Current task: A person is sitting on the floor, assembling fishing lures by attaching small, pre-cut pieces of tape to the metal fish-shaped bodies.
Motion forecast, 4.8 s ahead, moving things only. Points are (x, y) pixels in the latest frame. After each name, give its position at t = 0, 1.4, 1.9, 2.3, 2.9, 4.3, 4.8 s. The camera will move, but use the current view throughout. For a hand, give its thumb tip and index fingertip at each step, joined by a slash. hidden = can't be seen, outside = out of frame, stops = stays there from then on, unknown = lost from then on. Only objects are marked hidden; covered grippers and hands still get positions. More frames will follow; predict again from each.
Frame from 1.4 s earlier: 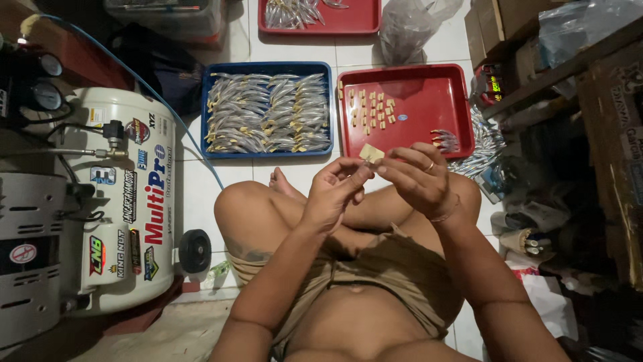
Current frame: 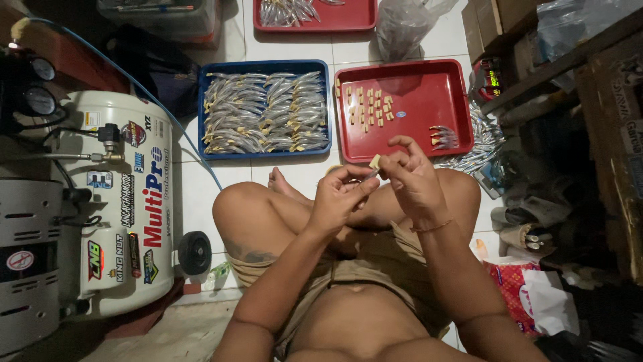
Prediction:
translucent fish-shaped lure: (364, 176) (364, 167) (364, 169) (367, 175) (365, 182) (237, 106) (250, 120)
left hand: (377, 186)/(374, 177) (371, 179)/(367, 173) (375, 177)/(373, 172) (363, 169)/(373, 174) (365, 169)/(380, 180) (251, 115)/(248, 111) (244, 138)/(229, 130)
right hand: (384, 164)/(394, 147) (391, 153)/(409, 140) (381, 152)/(395, 139) (378, 161)/(401, 133) (387, 159)/(391, 135) (421, 72)/(425, 67) unknown

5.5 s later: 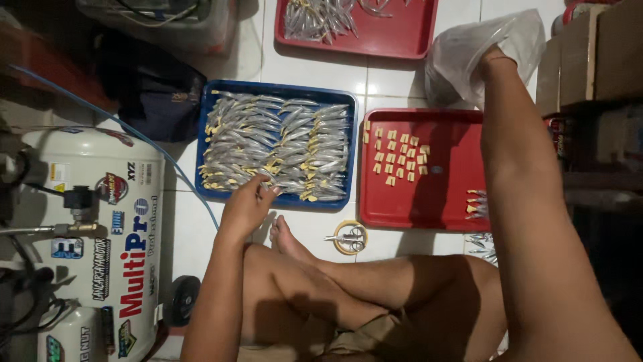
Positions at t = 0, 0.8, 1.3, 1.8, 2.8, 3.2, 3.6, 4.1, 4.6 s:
translucent fish-shaped lure: hidden hidden hidden hidden (382, 295) (395, 307) (393, 300) (392, 330) (392, 329)
handful of translucent lures: hidden (519, 35) (523, 152) (468, 156) (472, 230) stops
left hand: (278, 195)/(272, 187) (272, 189)/(269, 184) (277, 193)/(271, 187) (281, 195)/(275, 188) (385, 285)/(391, 279) (393, 307)/(401, 302) (394, 321)/(395, 303) (394, 361)/(386, 343) outside/(387, 354)
right hand: (470, 98)/(455, 64) (502, 30)/(501, 28) (521, 145)/(523, 141) (468, 155)/(474, 144) (394, 296)/(402, 286) (405, 299)/(411, 289) (416, 292)/(419, 280) (418, 313)/(410, 309) (416, 308)/(412, 304)

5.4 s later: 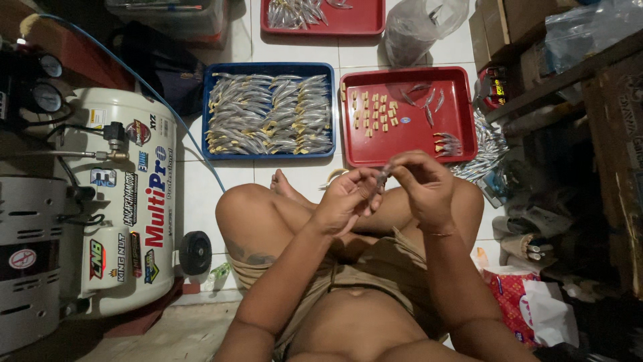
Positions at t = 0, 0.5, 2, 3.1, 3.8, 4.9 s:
translucent fish-shaped lure: (381, 181) (362, 163) (367, 177) (369, 181) (325, 157) (348, 155)
left hand: (377, 184)/(382, 180) (369, 175)/(369, 160) (381, 188)/(378, 166) (387, 192)/(381, 169) (322, 161)/(328, 149) (345, 157)/(351, 148)
right hand: (398, 171)/(399, 166) (468, 232)/(471, 239) (419, 177)/(417, 164) (412, 172)/(404, 157) (473, 210)/(478, 207) (371, 129)/(372, 118)

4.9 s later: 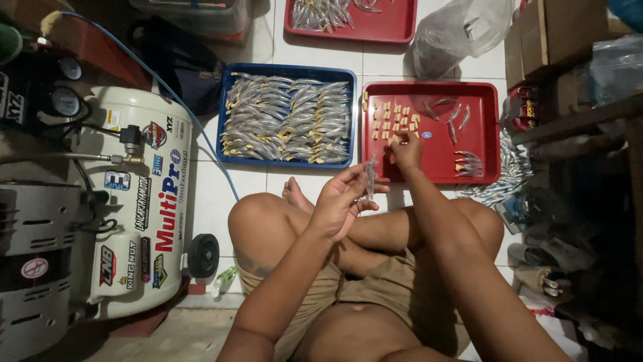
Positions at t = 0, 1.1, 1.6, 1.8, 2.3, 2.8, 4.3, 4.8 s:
translucent fish-shaped lure: (370, 179) (400, 237) (399, 239) (398, 239) (392, 223) (382, 208) stops
yellow masking tape piece: (394, 140) (457, 336) (440, 305) (438, 302) (429, 263) (424, 259) (417, 230) (418, 238)
left hand: (367, 182)/(374, 171) (397, 232)/(412, 230) (396, 230)/(409, 230) (396, 230)/(405, 232) (392, 221)/(399, 215) (390, 215)/(390, 204) (399, 224)/(397, 211) (390, 211)/(390, 203)
right hand: (392, 144)/(394, 132) (416, 220)/(419, 210) (408, 221)/(412, 211) (406, 221)/(411, 209) (421, 227)/(436, 193) (411, 219)/(404, 222) (409, 201)/(422, 179) (394, 207)/(424, 181)

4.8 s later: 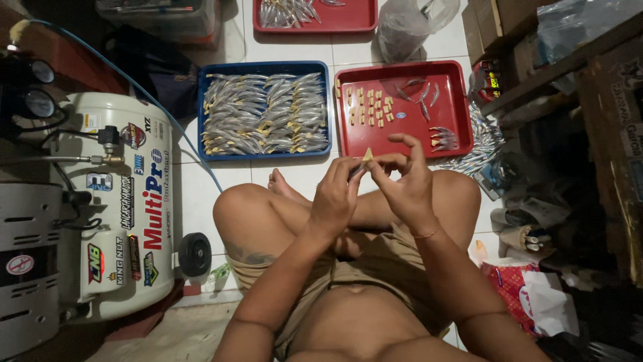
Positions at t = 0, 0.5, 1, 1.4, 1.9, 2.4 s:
translucent fish-shaped lure: (357, 172) (356, 173) (361, 170) (361, 171) (365, 168) (362, 185)
left hand: (363, 174)/(362, 167) (371, 175)/(364, 166) (369, 177)/(365, 167) (374, 180)/(370, 170) (369, 173)/(373, 168) (361, 174)/(377, 179)
right hand: (367, 171)/(392, 141) (374, 163)/(395, 146) (377, 166)/(400, 141) (378, 157)/(398, 140) (377, 164)/(400, 135) (388, 154)/(387, 126)

